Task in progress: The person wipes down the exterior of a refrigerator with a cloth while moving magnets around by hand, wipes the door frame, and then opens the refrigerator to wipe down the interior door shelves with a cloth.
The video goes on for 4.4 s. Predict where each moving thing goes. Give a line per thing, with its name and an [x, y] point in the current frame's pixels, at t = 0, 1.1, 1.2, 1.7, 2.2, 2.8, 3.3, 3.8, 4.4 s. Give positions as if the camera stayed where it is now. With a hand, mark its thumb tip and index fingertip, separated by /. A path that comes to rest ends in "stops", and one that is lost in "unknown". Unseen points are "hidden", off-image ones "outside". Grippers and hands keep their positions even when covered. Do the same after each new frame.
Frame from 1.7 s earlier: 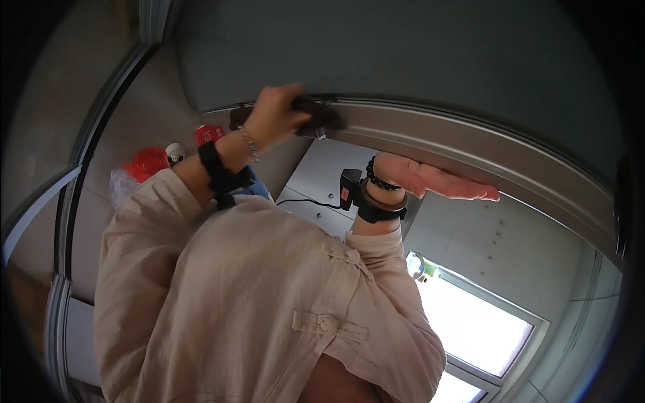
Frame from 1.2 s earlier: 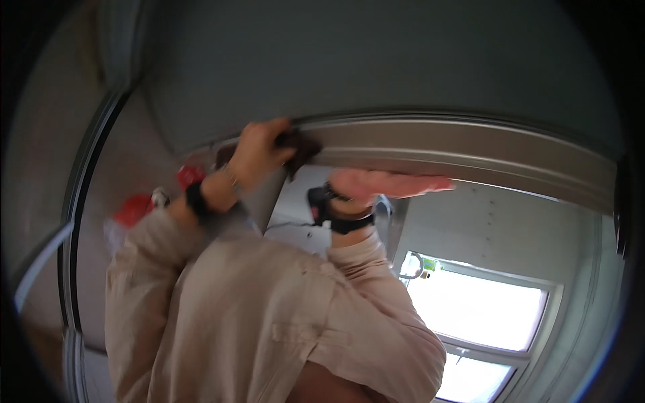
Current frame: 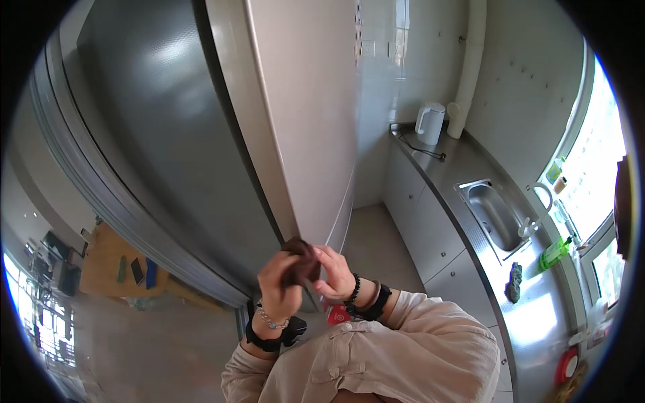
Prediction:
dark brown cloth: [299, 262] [340, 138] [333, 112] [353, 185] [379, 209] [484, 180] [471, 201] [516, 140] [530, 148]
upper refrigerator door with clear shelves: [302, 111] [302, 111] [302, 111] [302, 111] [288, 81] [435, 100] [456, 123] [453, 146] [449, 123]
right hand: [312, 278]/[312, 245] [334, 151]/[336, 132] [335, 128]/[334, 116] [354, 173]/[359, 173] [382, 187]/[380, 191] [510, 168]/[494, 143] [463, 210]/[468, 195] [498, 161]/[517, 140] [535, 148]/[534, 141]

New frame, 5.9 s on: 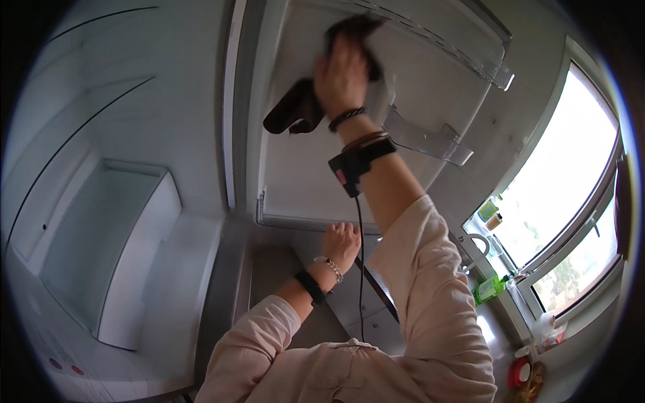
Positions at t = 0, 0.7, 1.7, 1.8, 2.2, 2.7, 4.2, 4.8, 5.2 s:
dark brown cloth: [338, 60] [301, 166] [239, 25] [230, 71] [235, 148] [358, 58] [326, 138] [358, 177] [289, 161]
upper refrigerator door with clear shelves: [378, 111] [362, 114] [360, 124] [359, 124] [348, 116] [328, 115] [344, 132] [337, 134] [342, 140]
left hand: [358, 237]/[353, 234] [353, 236]/[355, 230] [255, 41]/[246, 52] [247, 83]/[238, 95] [246, 164]/[242, 167] [347, 68]/[370, 51] [318, 148]/[331, 141] [347, 180]/[353, 185] [278, 167]/[281, 169]
right hand: [319, 65]/[337, 40] [309, 165]/[294, 156] [473, 161]/[485, 141] [480, 163]/[482, 138] [462, 136]/[452, 131] [437, 127]/[426, 123] [429, 128]/[432, 122] [423, 131]/[434, 127] [423, 130]/[428, 124]

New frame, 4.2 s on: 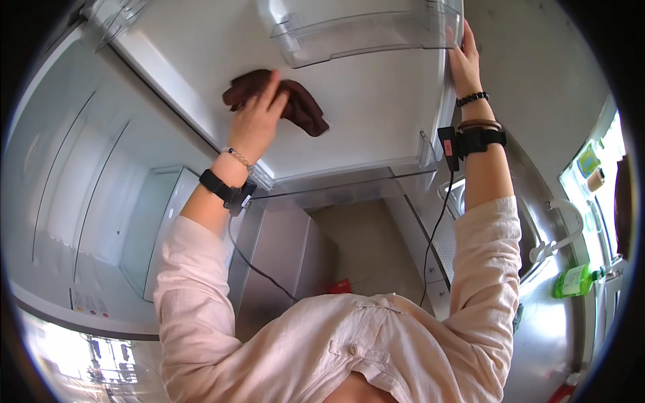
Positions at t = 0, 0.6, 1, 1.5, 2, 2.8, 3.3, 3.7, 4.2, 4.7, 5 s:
dark brown cloth: [279, 98] [363, 125] [263, 133] [229, 88] [141, 96] [225, 159] [210, 157] [183, 73] [237, 156] [302, 182] [396, 167]
upper refrigerator door with clear shelves: [312, 76] [316, 79] [327, 83] [313, 57] [317, 41] [327, 35] [329, 43] [323, 45] [324, 78] [327, 114] [335, 112]
left hand: [273, 115]/[288, 98] [344, 132]/[358, 136] [249, 145]/[256, 145] [221, 108]/[229, 98] [151, 97]/[144, 88] [230, 150]/[223, 141] [215, 145]/[212, 143] [173, 84]/[154, 72] [224, 153]/[223, 145] [304, 174]/[302, 171] [396, 168]/[401, 155]
right hand: [445, 27]/[455, 16] [444, 34]/[470, 24] [444, 33]/[457, 21] [451, 32]/[453, 25] [455, 34]/[460, 31] [452, 35]/[457, 32] [454, 37]/[459, 32] [454, 37]/[457, 31] [446, 35]/[453, 27] [448, 38]/[457, 27] [447, 39]/[459, 29]

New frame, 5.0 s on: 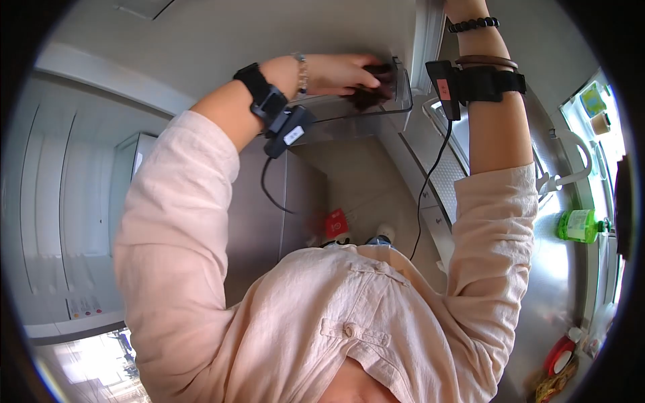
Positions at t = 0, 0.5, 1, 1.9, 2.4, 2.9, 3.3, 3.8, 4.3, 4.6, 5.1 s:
dark brown cloth: [373, 87] [315, 96] [317, 107] [224, 200] [239, 184] [243, 179] [260, 171] [276, 157] [290, 140] [295, 140] [296, 133]
upper refrigerator door with clear shelves: [282, 30] [282, 41] [284, 51] [242, 58] [243, 38] [266, 48] [285, 74] [308, 79] [287, 60] [269, 51] [270, 51]
left hand: [373, 86]/[378, 72] [306, 121]/[310, 125] [311, 106]/[292, 118] [215, 177]/[206, 174] [235, 164]/[213, 145] [211, 157]/[234, 149] [228, 161]/[256, 153] [236, 148]/[267, 138] [241, 128]/[276, 133] [243, 125]/[276, 129] [248, 125]/[276, 130]

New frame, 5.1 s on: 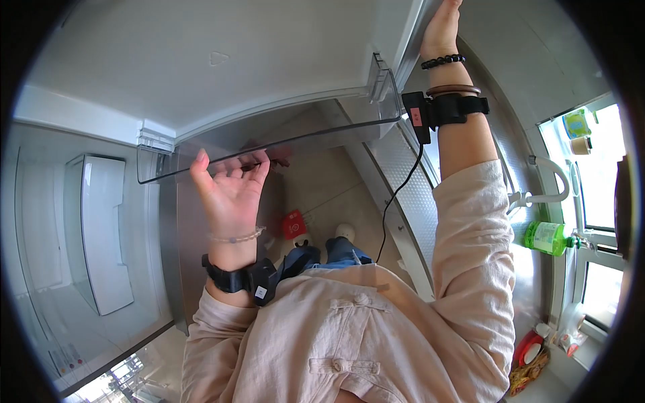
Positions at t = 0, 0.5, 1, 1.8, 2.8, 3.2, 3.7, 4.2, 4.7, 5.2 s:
dark brown cloth: [257, 159] [264, 156] [253, 162] [225, 174] [98, 119] [97, 114] [119, 123] [91, 120] [125, 207] hidden
upper refrigerator door with clear shelves: [232, 50] [232, 52] [240, 57] [266, 38] [242, 39] [240, 38] [235, 34] [226, 42] [167, 0] outside
left hand: [199, 152]/[233, 153] [201, 150]/[235, 150] [200, 153]/[232, 153] [196, 150]/[230, 162] [129, 121]/[132, 115] [122, 124]/[128, 109] [125, 145]/[135, 124] [101, 133]/[110, 109] [118, 217]/[107, 191] [245, 177]/[212, 139]
right hand: outside outside outside outside outside outside outside outside [384, 138]/[386, 98] unknown

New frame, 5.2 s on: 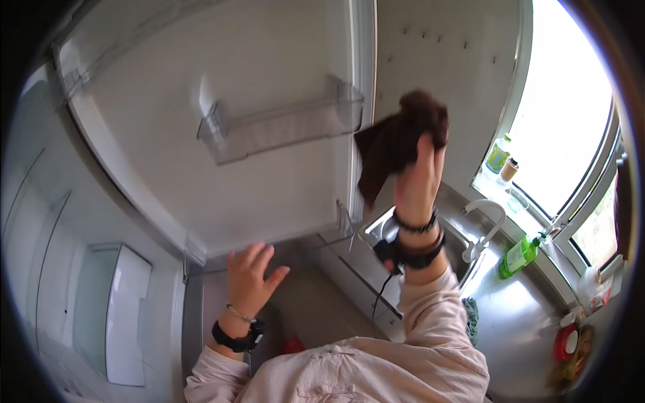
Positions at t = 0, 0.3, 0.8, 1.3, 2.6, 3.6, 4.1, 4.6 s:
dark brown cloth: [398, 139] outside outside [353, 181] [496, 295] stops
green cloth: [470, 320] [470, 320] [470, 320] [470, 320] [458, 315] [462, 170] [416, 17] [377, 179]
upper refrigerator door with clear shelves: [222, 126] [217, 114] [219, 114] [226, 119] hidden [241, 120] [241, 118] [243, 112]
left hand: [282, 266]/[264, 246] [290, 268]/[266, 275] [289, 268]/[267, 277] [290, 260]/[271, 267] [285, 264]/[267, 267] [292, 269]/[269, 271] [294, 270]/[270, 273] [295, 263]/[273, 270]
right hand: [424, 133]/[426, 108] outside outside [359, 189]/[354, 175] [458, 308]/[460, 305] [471, 186]/[468, 168] [398, 41]/[393, 16] [369, 197]/[364, 188]

